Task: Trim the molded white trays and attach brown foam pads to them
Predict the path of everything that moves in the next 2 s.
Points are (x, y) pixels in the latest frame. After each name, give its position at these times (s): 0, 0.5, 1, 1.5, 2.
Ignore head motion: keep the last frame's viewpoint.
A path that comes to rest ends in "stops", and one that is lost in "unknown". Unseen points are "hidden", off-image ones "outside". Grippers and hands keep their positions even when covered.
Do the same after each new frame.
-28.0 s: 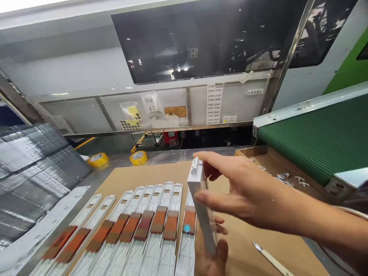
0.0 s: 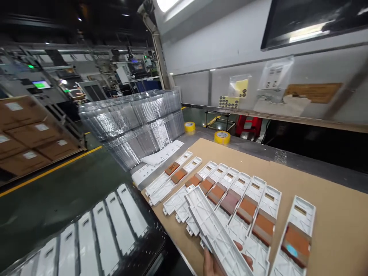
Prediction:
brown foam pad: (193, 182) (193, 182) (190, 183) (194, 179) (184, 186)

